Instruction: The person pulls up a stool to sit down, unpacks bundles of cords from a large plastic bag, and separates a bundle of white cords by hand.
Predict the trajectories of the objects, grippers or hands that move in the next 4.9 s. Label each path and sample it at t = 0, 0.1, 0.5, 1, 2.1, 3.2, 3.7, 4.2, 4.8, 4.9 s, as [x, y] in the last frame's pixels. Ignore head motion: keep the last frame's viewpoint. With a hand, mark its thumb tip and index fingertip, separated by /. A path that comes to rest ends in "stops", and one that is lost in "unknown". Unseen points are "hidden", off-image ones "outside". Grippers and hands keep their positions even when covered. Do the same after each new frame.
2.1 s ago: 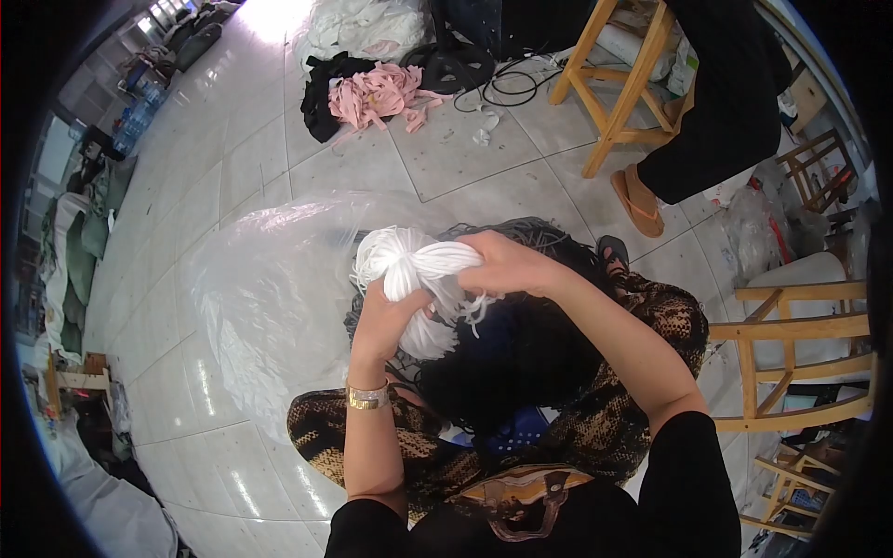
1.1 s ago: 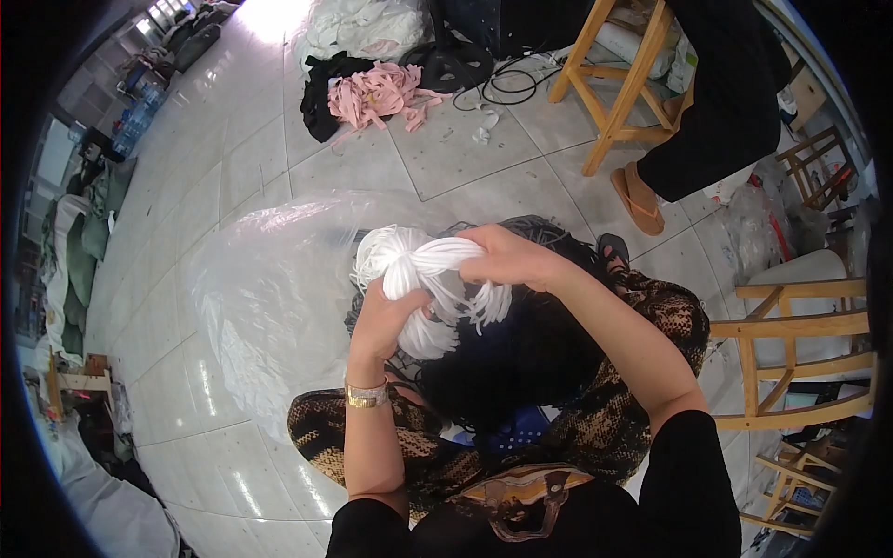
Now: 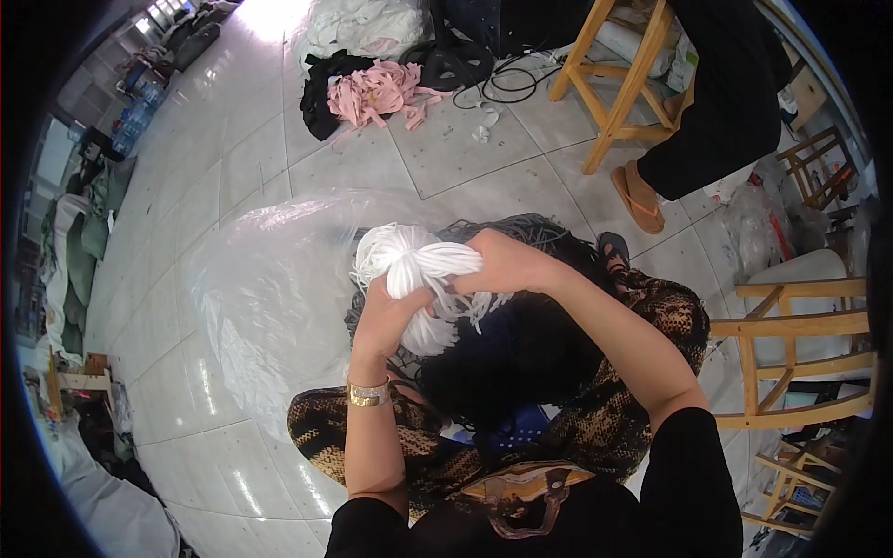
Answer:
left hand: [429, 294]/[435, 277] [428, 295]/[434, 279] [426, 294]/[430, 277] [430, 294]/[433, 281] [416, 295]/[420, 266] [412, 293]/[415, 269] stops
right hand: [463, 288]/[457, 275] [463, 279]/[456, 268] [462, 272]/[454, 257] [467, 275]/[458, 257] [463, 258]/[458, 246] [460, 267]/[457, 251] [461, 263]/[449, 253] [460, 267]/[459, 254] stops

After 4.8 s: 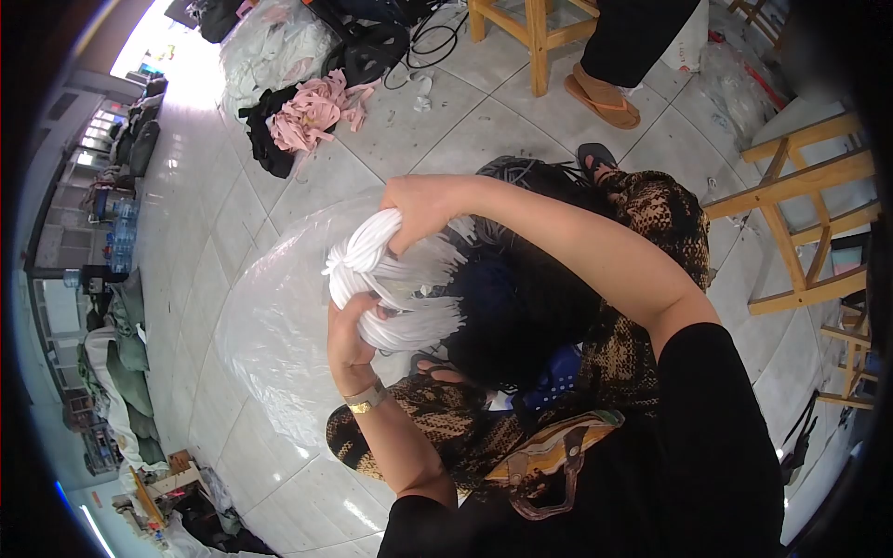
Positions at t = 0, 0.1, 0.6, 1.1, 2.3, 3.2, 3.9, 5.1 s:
right hand: [402, 251]/[400, 237] [401, 248]/[398, 236] [403, 255]/[398, 241] [400, 258]/[400, 246] [398, 262]/[403, 249] [394, 272]/[400, 254] [390, 273]/[393, 255] [388, 261]/[389, 252]

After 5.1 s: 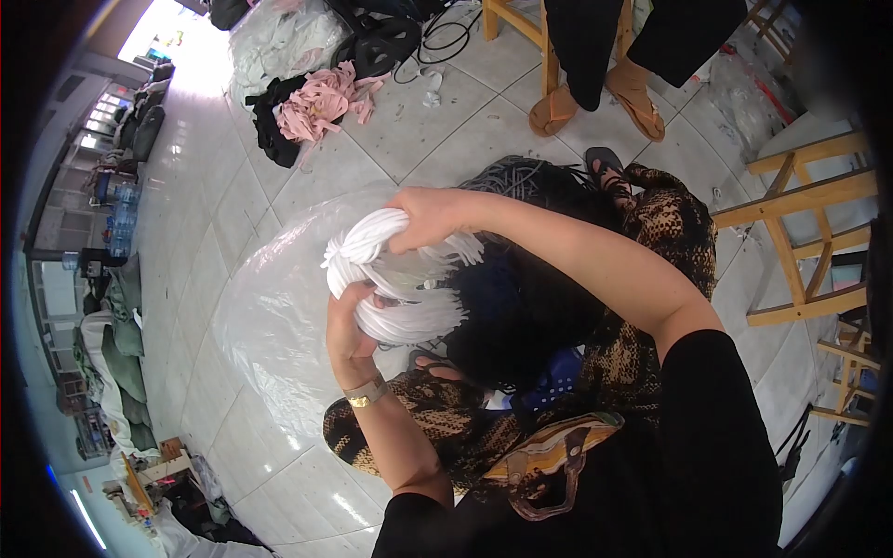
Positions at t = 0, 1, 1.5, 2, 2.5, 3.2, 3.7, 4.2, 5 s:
right hand: [395, 255]/[396, 246] [401, 270]/[407, 251] [402, 261]/[405, 255] [397, 278]/[403, 258] [399, 276]/[398, 257] [396, 261]/[398, 256] [394, 268]/[391, 260] [400, 274]/[398, 262] [403, 256]/[411, 250]

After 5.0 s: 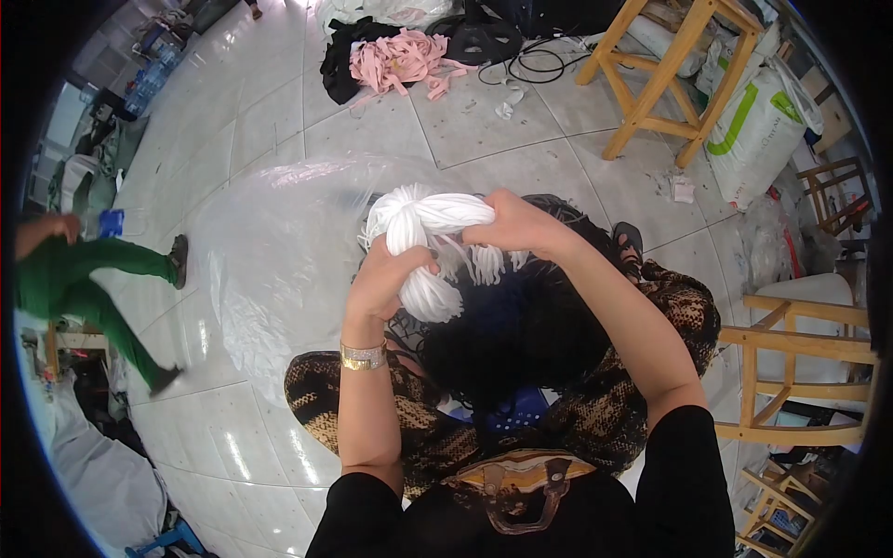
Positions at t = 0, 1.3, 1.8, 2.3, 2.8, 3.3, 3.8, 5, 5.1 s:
left hand: [427, 257]/[436, 243] [423, 251]/[429, 231] [422, 250]/[431, 226] [439, 260]/[445, 227] [435, 252]/[438, 219] [436, 255]/[441, 222] [435, 256]/[439, 224] stops
right hand: [467, 241]/[470, 239] [460, 249]/[459, 244] [456, 256]/[457, 246] [485, 249]/[486, 227] [460, 259]/[453, 243] [457, 259]/[454, 246] [464, 249]/[460, 243] [461, 253]/[461, 253] [458, 257]/[459, 255]

